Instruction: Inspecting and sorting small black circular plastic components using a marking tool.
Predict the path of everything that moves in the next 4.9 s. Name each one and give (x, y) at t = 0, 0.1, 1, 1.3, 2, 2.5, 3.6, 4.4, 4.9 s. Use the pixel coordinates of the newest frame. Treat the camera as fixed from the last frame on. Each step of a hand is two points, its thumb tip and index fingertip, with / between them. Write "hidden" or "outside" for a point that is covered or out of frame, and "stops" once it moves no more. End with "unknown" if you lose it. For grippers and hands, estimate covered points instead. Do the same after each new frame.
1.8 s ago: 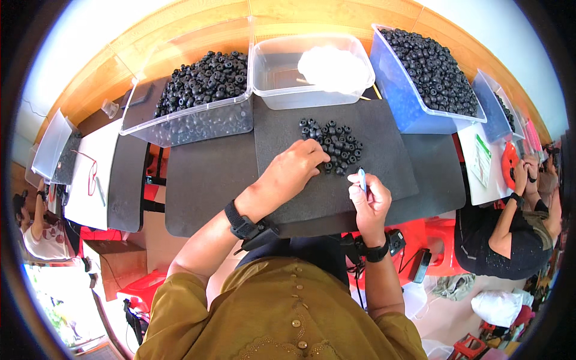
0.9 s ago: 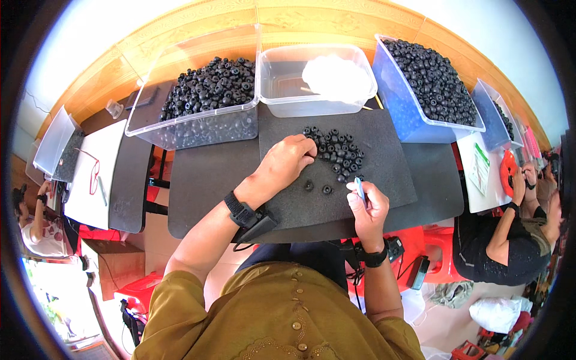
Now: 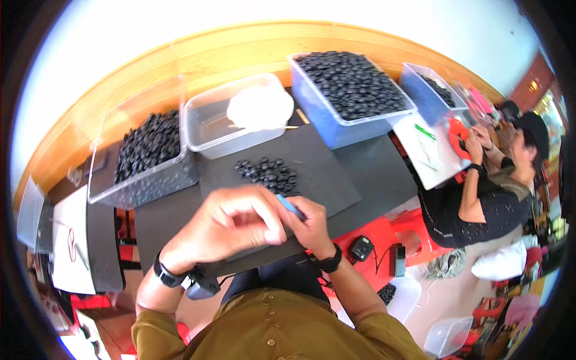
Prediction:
blue marking tool: (290, 207) (284, 206) hidden hidden hidden (286, 202) (273, 218) stops
left hand: (278, 236)/(276, 233) (317, 270)/(320, 267) (382, 245)/(384, 245) (465, 175)/(468, 157) (437, 262)/(454, 214) (252, 224)/(255, 213) (240, 212)/(245, 205) (243, 216)/(248, 211) (243, 217)/(247, 212)
right hand: (281, 210)/(283, 202) (280, 213)/(282, 205) (270, 215)/(274, 208) (271, 212)/(270, 205) (276, 211)/(279, 199) (281, 206)/(285, 201) (274, 223)/(276, 212) stops

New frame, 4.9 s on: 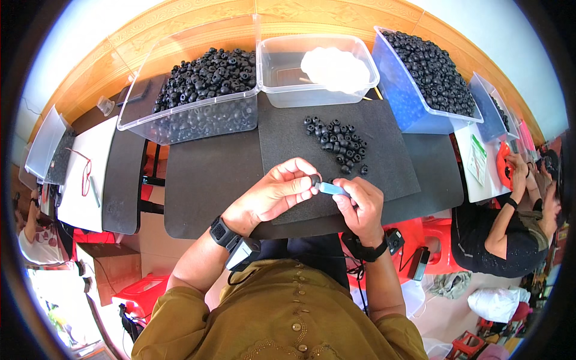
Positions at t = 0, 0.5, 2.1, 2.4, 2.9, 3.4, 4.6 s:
blue marking tool: (332, 189) (355, 175) (369, 174) (343, 183) (334, 188) stops
small black ring component: (314, 180) (322, 189) hidden hidden hidden hidden hidden
small black ring component: (334, 184) (334, 184) (325, 176) (312, 171) (317, 174) stops
left hand: (306, 179)/(310, 174) (315, 187)/(319, 181) (325, 180)/(332, 171) (303, 171)/(311, 161) (304, 173)/(313, 163) (304, 171)/(316, 166) (308, 175)/(314, 171)
right hand: (333, 195)/(339, 185) (354, 182)/(353, 174) (359, 179)/(359, 172) (343, 188)/(345, 178) (334, 194)/(339, 182) stops

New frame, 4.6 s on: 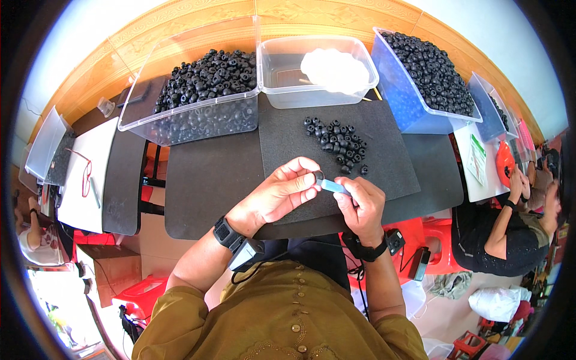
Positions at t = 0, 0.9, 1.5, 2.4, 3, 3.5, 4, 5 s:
blue marking tool: (333, 186) (334, 187) (334, 188) (356, 190) (367, 178) (373, 173) (370, 170) (355, 179)
small black ring component: (319, 176) (318, 178) (317, 179) (343, 197) hidden hidden hidden hidden

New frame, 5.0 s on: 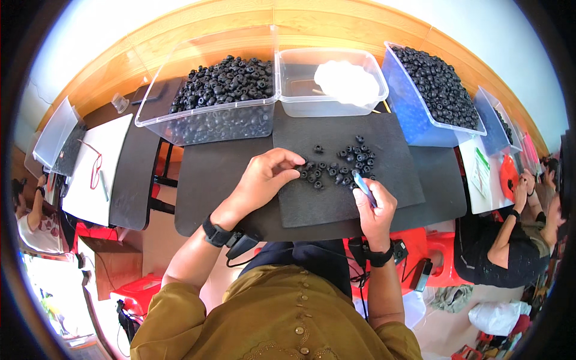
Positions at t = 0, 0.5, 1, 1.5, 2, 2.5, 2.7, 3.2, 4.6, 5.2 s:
blue marking tool: (363, 186) (350, 197) (343, 199) (342, 198) (341, 198) (341, 198) (341, 198) (340, 198) (344, 196) (345, 196)
small black ring component: (299, 168) (325, 185) (325, 186) stops
left hand: (295, 175)/(298, 166) (315, 186)/(317, 177) (316, 186)/(317, 175) (318, 187)/(320, 178) (317, 187)/(320, 178) (318, 186)/(320, 178) stops
right hand: (356, 188)/(360, 182) (346, 200)/(349, 191) (341, 204)/(346, 193) stops

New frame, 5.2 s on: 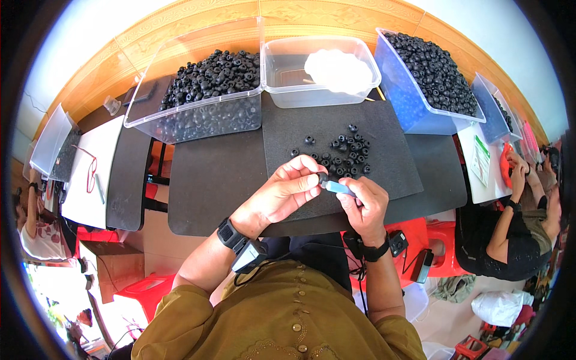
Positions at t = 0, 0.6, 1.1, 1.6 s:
blue marking tool: (338, 188) (357, 185) (360, 184) (346, 187)
small black ring component: (321, 178) (332, 188) (335, 193) (327, 179)
left hand: (312, 177)/(313, 170) (326, 189)/(325, 180) (333, 196)/(330, 186) (319, 182)/(319, 170)

